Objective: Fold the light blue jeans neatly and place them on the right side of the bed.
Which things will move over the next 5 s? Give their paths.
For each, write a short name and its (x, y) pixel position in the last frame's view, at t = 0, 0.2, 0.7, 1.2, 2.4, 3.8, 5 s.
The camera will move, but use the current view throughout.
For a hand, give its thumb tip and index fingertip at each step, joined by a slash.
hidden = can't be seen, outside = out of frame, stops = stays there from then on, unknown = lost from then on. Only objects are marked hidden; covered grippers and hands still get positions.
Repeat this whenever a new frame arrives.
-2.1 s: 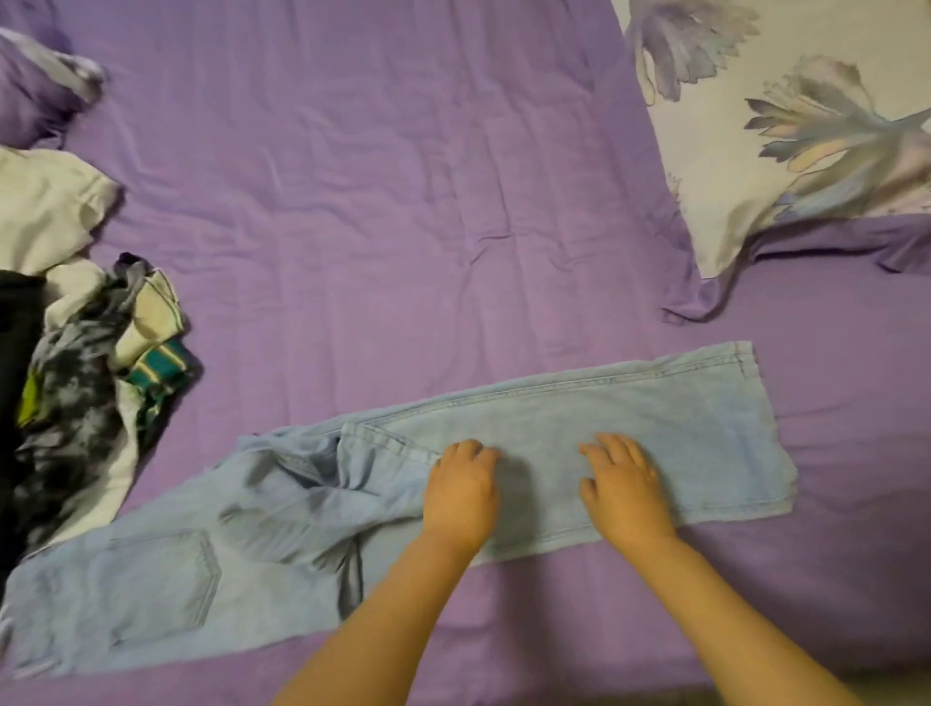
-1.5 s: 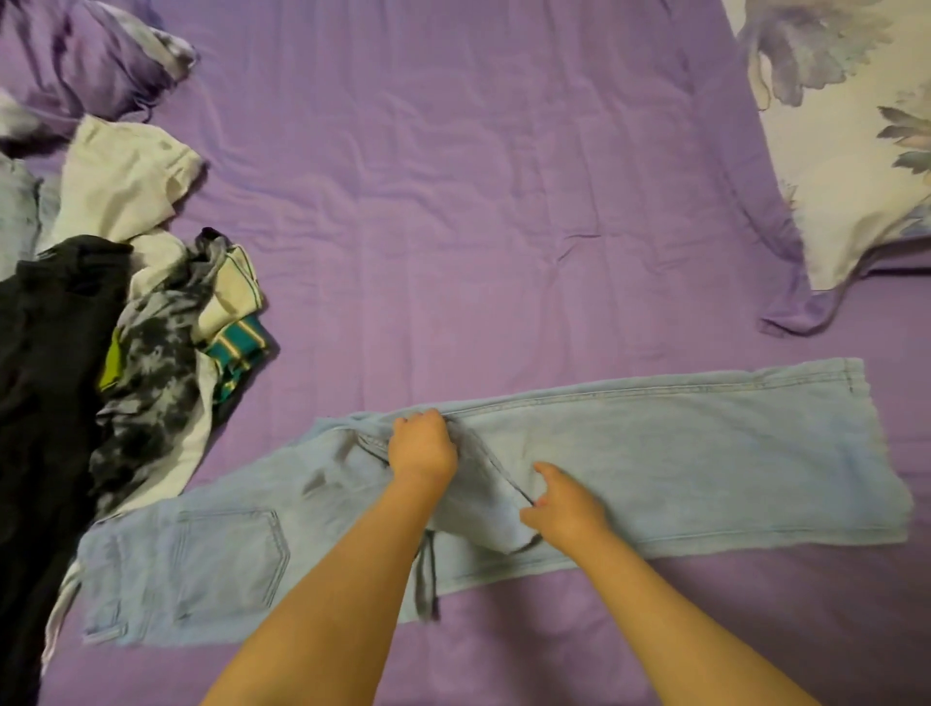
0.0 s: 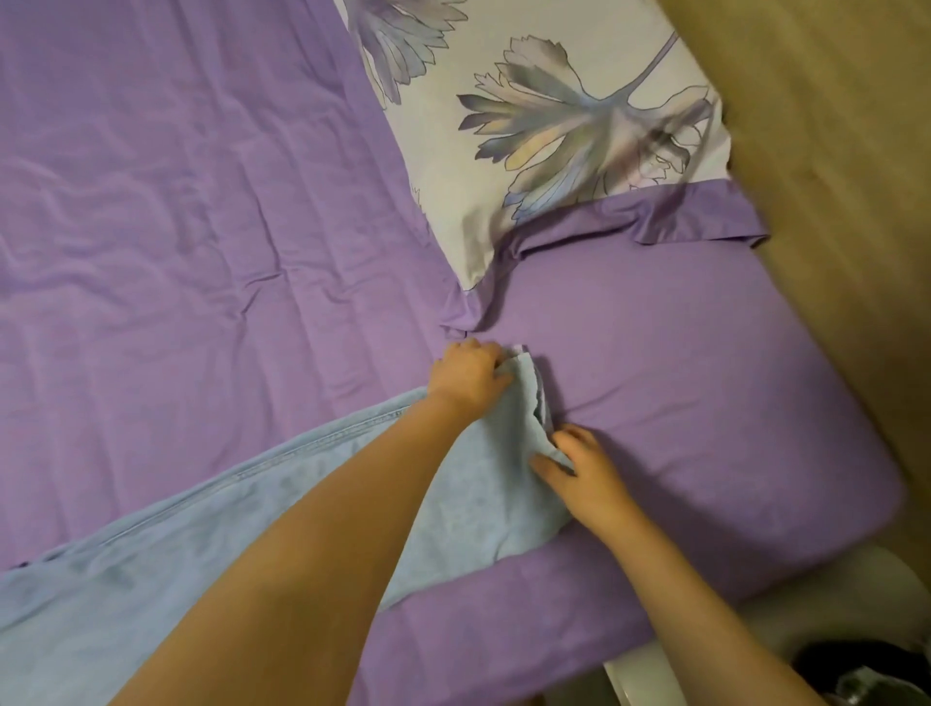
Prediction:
light blue jeans: (189, 560) (182, 562) (196, 570) (182, 603) (191, 608) (54, 639) (211, 585)
left hand: (505, 370)/(493, 364) (484, 380)/(473, 372) (486, 372)/(475, 364) (352, 454)/(341, 434) (91, 555)/(81, 548) outside (54, 691)/(43, 641)
right hand: (535, 457)/(549, 468) (523, 462)/(531, 444) (547, 457)/(574, 441) (474, 439)/(446, 412) (184, 510)/(200, 494) outside (159, 603)/(160, 584)

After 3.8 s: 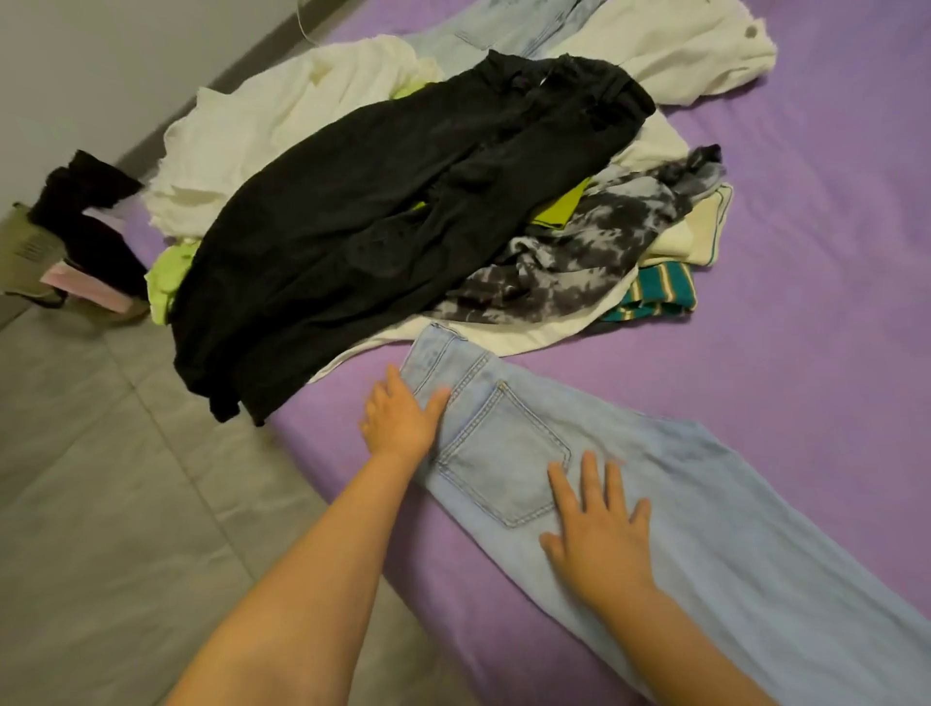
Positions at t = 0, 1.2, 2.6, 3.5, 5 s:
light blue jeans: (698, 546) outside outside hidden hidden
left hand: (443, 387)/(389, 367) (695, 605)/(704, 545) (768, 609)/(750, 550) outside outside
right hand: (540, 526)/(565, 457) outside/(868, 682) (783, 669)/(830, 614) outside outside

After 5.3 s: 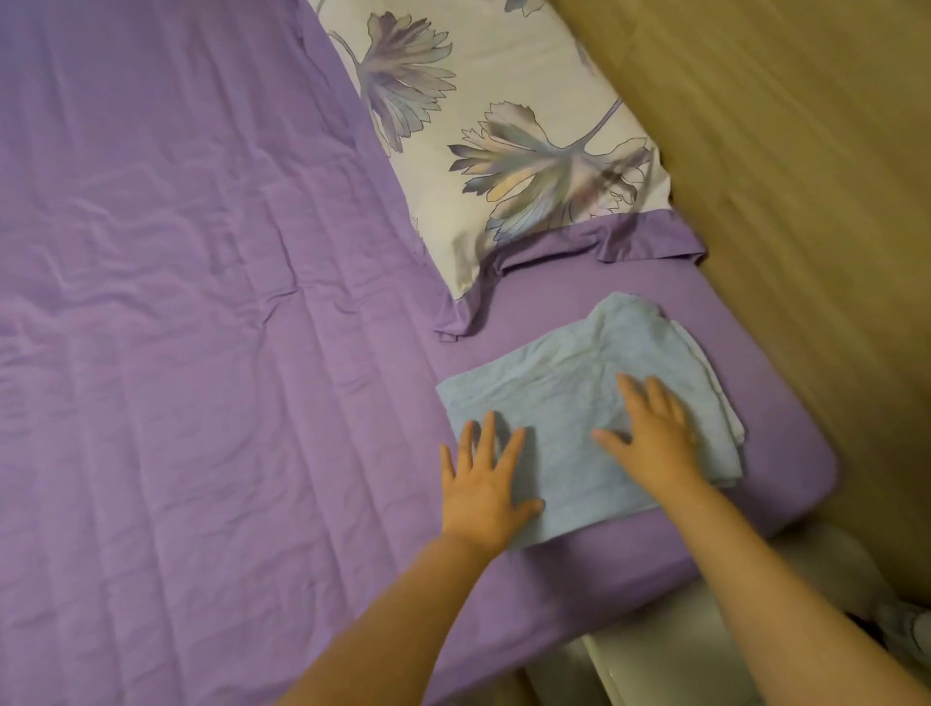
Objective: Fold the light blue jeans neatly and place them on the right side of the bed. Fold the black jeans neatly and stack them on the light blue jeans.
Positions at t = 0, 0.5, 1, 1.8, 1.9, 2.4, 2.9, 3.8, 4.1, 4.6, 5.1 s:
light blue jeans: (589, 415) (590, 410) (555, 407) stops
left hand: (537, 495)/(514, 418) (515, 500)/(500, 437) (298, 598)/(295, 568) outside outside outside outside outside outside outside outside
right hand: (595, 429)/(625, 372) (557, 463)/(583, 394) (355, 541)/(357, 507) outside outside outside outside outside outside outside outside

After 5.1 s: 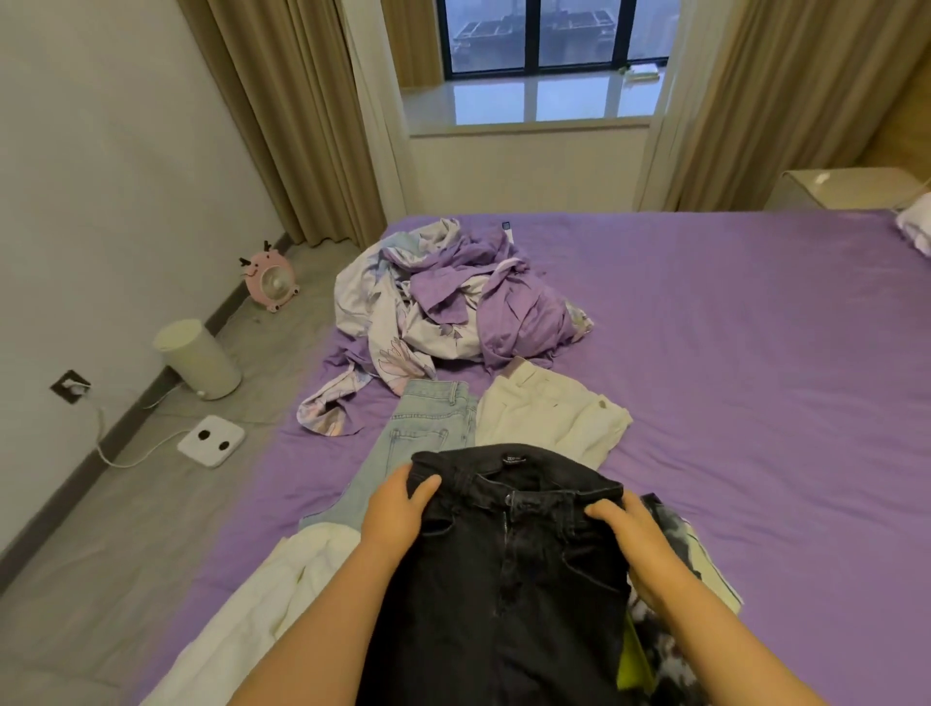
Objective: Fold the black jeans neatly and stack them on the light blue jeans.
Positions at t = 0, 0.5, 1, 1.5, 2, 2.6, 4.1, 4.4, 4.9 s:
black jeans: (502, 597) (478, 700) hidden hidden hidden outside outside outside outside
left hand: (437, 475)/(427, 467) (277, 512)/(271, 496) unknown
right hand: (581, 504)/(585, 491) (695, 537)/(712, 475) unknown

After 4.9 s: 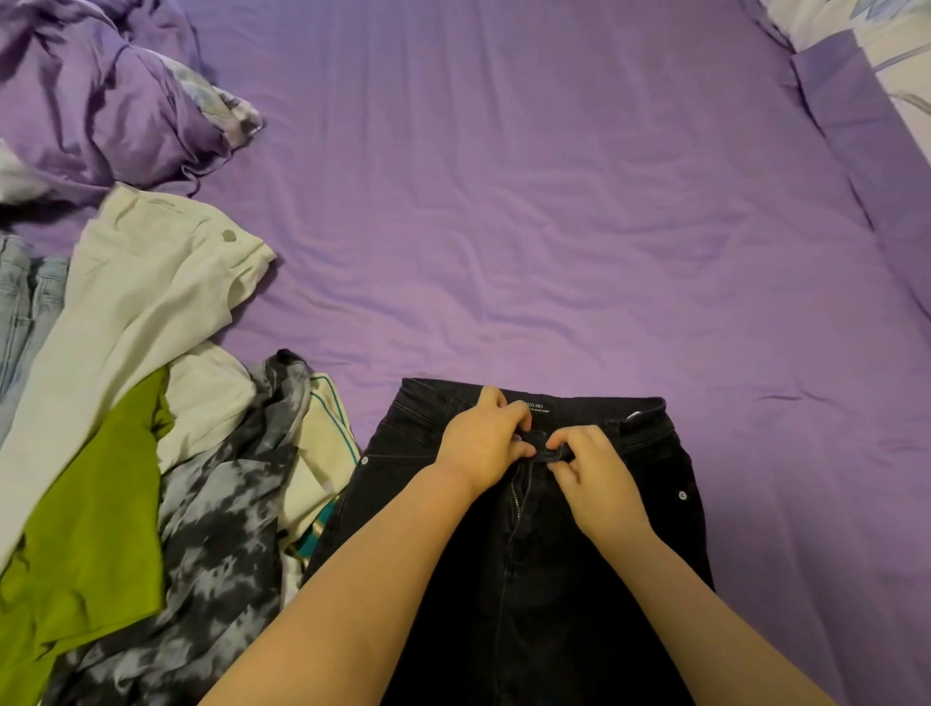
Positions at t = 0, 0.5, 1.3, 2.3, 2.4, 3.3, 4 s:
black jeans: (521, 582) (511, 589) (512, 615) (509, 605) (507, 601) (517, 597) outside
left hand: (529, 442)/(522, 420) (512, 515)/(516, 507) (524, 525)/(527, 517) (522, 447)/(524, 451) (523, 440)/(524, 442) (522, 430)/(509, 423) (624, 563)/(623, 592)
right hand: (550, 455)/(543, 445) (525, 506)/(535, 464) (526, 533)/(551, 478) (516, 527)/(555, 464) (515, 526)/(554, 463) (529, 447)/(538, 435) (592, 606)/(589, 595)

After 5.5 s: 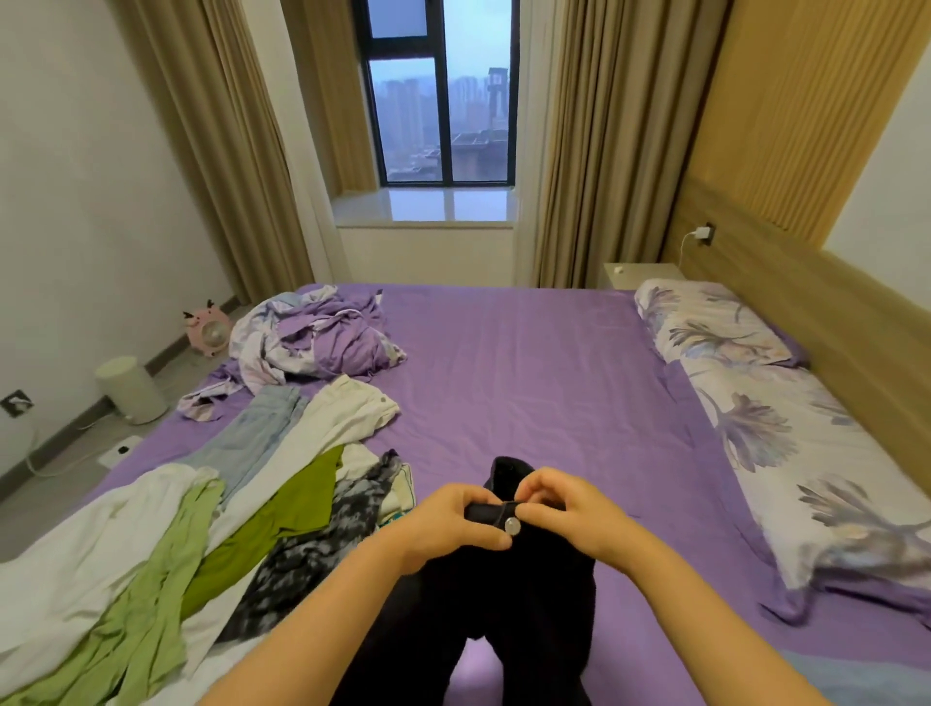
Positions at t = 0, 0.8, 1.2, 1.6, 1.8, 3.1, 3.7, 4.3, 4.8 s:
black jeans: (495, 604) (469, 606) (472, 600) (484, 536) (487, 476) (504, 320) (443, 286) (408, 358) (422, 435)
left hand: (513, 542)/(511, 527) (360, 547)/(356, 514) (370, 474)/(373, 458) (370, 398)/(353, 389) (371, 284)/(353, 281) outside/(507, 23) outside (412, 84)/(434, 101) (454, 218)/(386, 261)
right hand: (517, 509)/(514, 503) (558, 519)/(576, 503) (560, 466)/(563, 417) (584, 372)/(593, 364) (613, 280)/(630, 268) (500, 64)/(484, 17) (510, 162)/(516, 124) (384, 244)/(393, 238) (468, 389)/(475, 370)

